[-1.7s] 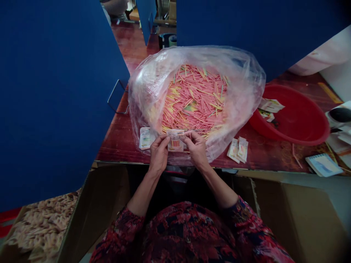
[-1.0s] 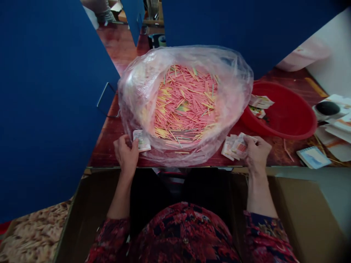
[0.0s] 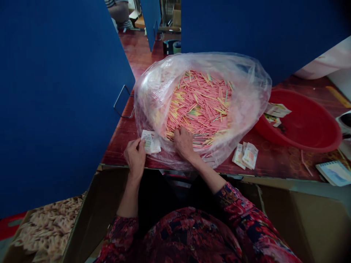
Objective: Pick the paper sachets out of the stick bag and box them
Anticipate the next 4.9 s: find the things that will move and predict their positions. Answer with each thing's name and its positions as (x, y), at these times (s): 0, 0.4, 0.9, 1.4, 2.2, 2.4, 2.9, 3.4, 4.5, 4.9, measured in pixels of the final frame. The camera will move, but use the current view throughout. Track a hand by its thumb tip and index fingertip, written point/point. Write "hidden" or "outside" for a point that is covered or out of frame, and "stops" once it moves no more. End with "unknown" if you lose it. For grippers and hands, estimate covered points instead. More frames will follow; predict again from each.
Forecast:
small printed sachet: (151, 143) (146, 134) (182, 135) (173, 134) (173, 137) (168, 140) (172, 145) (175, 150) (182, 156) (181, 155)
small bunch of colored sticks: hidden (186, 134) (184, 152) (196, 128) (193, 129) (189, 130) (188, 130) (187, 139) (196, 129) (190, 135)
left hand: (144, 140)/(144, 140) (144, 135)/(145, 138) (178, 129)/(180, 134) (167, 130)/(169, 130) (167, 134)/(169, 131) (164, 137)/(163, 135) (171, 144)/(168, 141) (175, 146)/(173, 145) (180, 152)/(183, 152) (179, 149)/(182, 150)
right hand: (176, 136)/(175, 134) (188, 135)/(185, 137) (174, 147)/(177, 150) (191, 127)/(194, 132) (188, 128)/(187, 131) (186, 130)/(187, 132) (187, 129)/(188, 131) (176, 143)/(179, 145) (197, 124)/(195, 129) (188, 132)/(188, 130)

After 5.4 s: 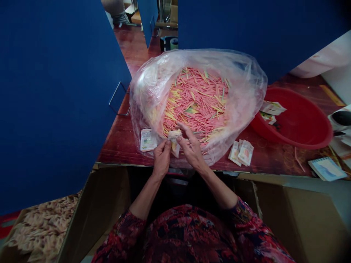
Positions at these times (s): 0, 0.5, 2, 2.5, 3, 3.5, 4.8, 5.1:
small printed sachet: (175, 143) (176, 142) (248, 152) stops
small printed sachet: (148, 140) (148, 140) (151, 145) (164, 148) (160, 146) (152, 139) (161, 127) (159, 132)
small bunch of colored sticks: hidden hidden hidden hidden hidden (176, 126) (179, 137) (188, 130)
left hand: (172, 140)/(174, 138) (173, 139)/(172, 138) (151, 147)/(149, 146) (161, 145)/(164, 149) (156, 146)/(159, 149) (152, 137)/(155, 139) (161, 126)/(163, 126) (158, 130)/(160, 129)
right hand: (178, 135)/(177, 130) (181, 136)/(184, 137) (170, 144)/(170, 140) (167, 135)/(172, 142) (170, 117)/(169, 116) (178, 128)/(177, 130) (178, 129)/(183, 134) (186, 124)/(189, 129)

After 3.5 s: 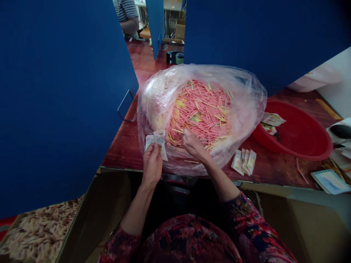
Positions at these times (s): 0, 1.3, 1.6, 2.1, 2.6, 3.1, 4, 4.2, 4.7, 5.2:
small printed sachet: (160, 145) (169, 134) (166, 138) (172, 146) (183, 155) (183, 155) (183, 147) (186, 149) (246, 155) (251, 160)
small bunch of colored sticks: (181, 133) (185, 144) (193, 137) (192, 138) (194, 139) (190, 142) hidden hidden hidden hidden
left hand: (160, 143)/(161, 145) (168, 133)/(170, 133) (164, 137)/(166, 136) (170, 144)/(170, 147) (177, 152)/(179, 151) (177, 151)/(179, 149) (179, 148)/(174, 144) (182, 149)/(181, 145) (152, 145)/(150, 143) (149, 145)/(144, 144)
right hand: (183, 135)/(182, 137) (183, 137)/(188, 141) (191, 131)/(194, 137) (190, 135)/(191, 132) (195, 130)/(199, 131) (194, 131)/(192, 131) (187, 140)/(187, 144) (187, 140)/(187, 144) (251, 145)/(248, 146) (217, 146)/(216, 143)

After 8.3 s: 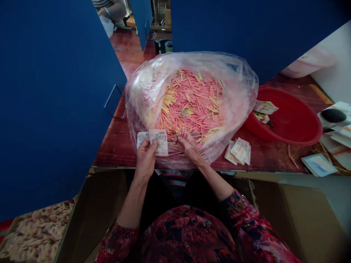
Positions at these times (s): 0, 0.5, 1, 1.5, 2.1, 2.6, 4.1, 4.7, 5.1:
small printed sachet: (159, 142) (168, 137) (159, 137) (159, 146) (172, 153) (173, 153) (175, 145) (242, 147) (238, 148)
small bunch of colored sticks: (180, 137) (178, 143) (182, 132) (176, 137) (184, 127) (182, 132) hidden hidden hidden
left hand: (159, 140)/(155, 137) (163, 132)/(165, 133) (159, 137)/(156, 135) (159, 143)/(159, 144) (169, 149)/(171, 147) (170, 149)/(172, 146) (168, 141)/(168, 140) (144, 140)/(140, 139) (140, 141)/(135, 141)
right hand: (178, 137)/(179, 137) (170, 144)/(171, 143) (178, 131)/(178, 131) (175, 138)/(172, 135) (184, 120)/(183, 124) (186, 121)/(184, 125) (178, 140)/(181, 143) (248, 137)/(245, 140) (243, 139)/(248, 137)

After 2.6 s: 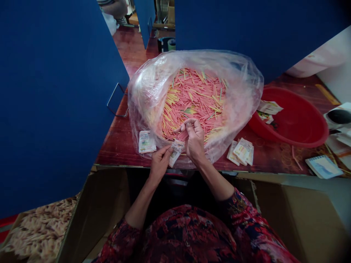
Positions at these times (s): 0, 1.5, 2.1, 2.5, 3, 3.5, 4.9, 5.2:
small printed sachet: (175, 153) (178, 144) (245, 148) (240, 148) (244, 150) stops
small printed sachet: (146, 142) (146, 142) (146, 142) (153, 142) (141, 146) (157, 148) (177, 116) (173, 115)
small bunch of colored sticks: hidden hidden hidden hidden hidden hidden (178, 140) (176, 132)
left hand: (173, 148)/(174, 146) (171, 141)/(170, 139) (146, 139)/(142, 138) (142, 140)/(137, 139) (139, 146)/(139, 145) (153, 148)/(156, 152) (172, 120)/(174, 124) (167, 120)/(169, 121)
right hand: (189, 120)/(187, 125) (180, 140)/(183, 142) (252, 137)/(248, 141) (247, 139)/(252, 138) (164, 143)/(162, 138) (171, 131)/(172, 133) (170, 139)/(172, 140) (171, 133)/(174, 138)

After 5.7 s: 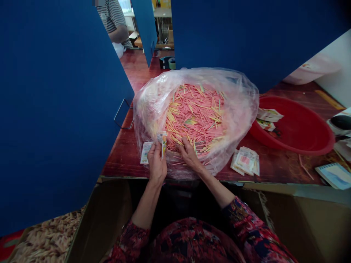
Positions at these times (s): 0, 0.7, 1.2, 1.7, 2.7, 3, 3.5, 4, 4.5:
small printed sachet: (163, 144) (167, 141) (168, 136) (171, 143) (176, 157) (177, 155) (179, 152) (196, 165) (242, 157)
small bunch of colored sticks: (180, 142) (177, 144) (188, 144) (181, 145) (183, 142) (178, 147) hidden hidden hidden
left hand: (159, 140)/(164, 138) (165, 139)/(169, 139) (166, 133)/(168, 134) unknown
right hand: (177, 145)/(180, 148) (173, 143)/(175, 146) (182, 143)/(184, 147) (178, 149)/(176, 140) (183, 136)/(184, 137) (178, 142)/(176, 144) (182, 146)/(185, 147) (197, 152)/(198, 156) (248, 147)/(251, 147)

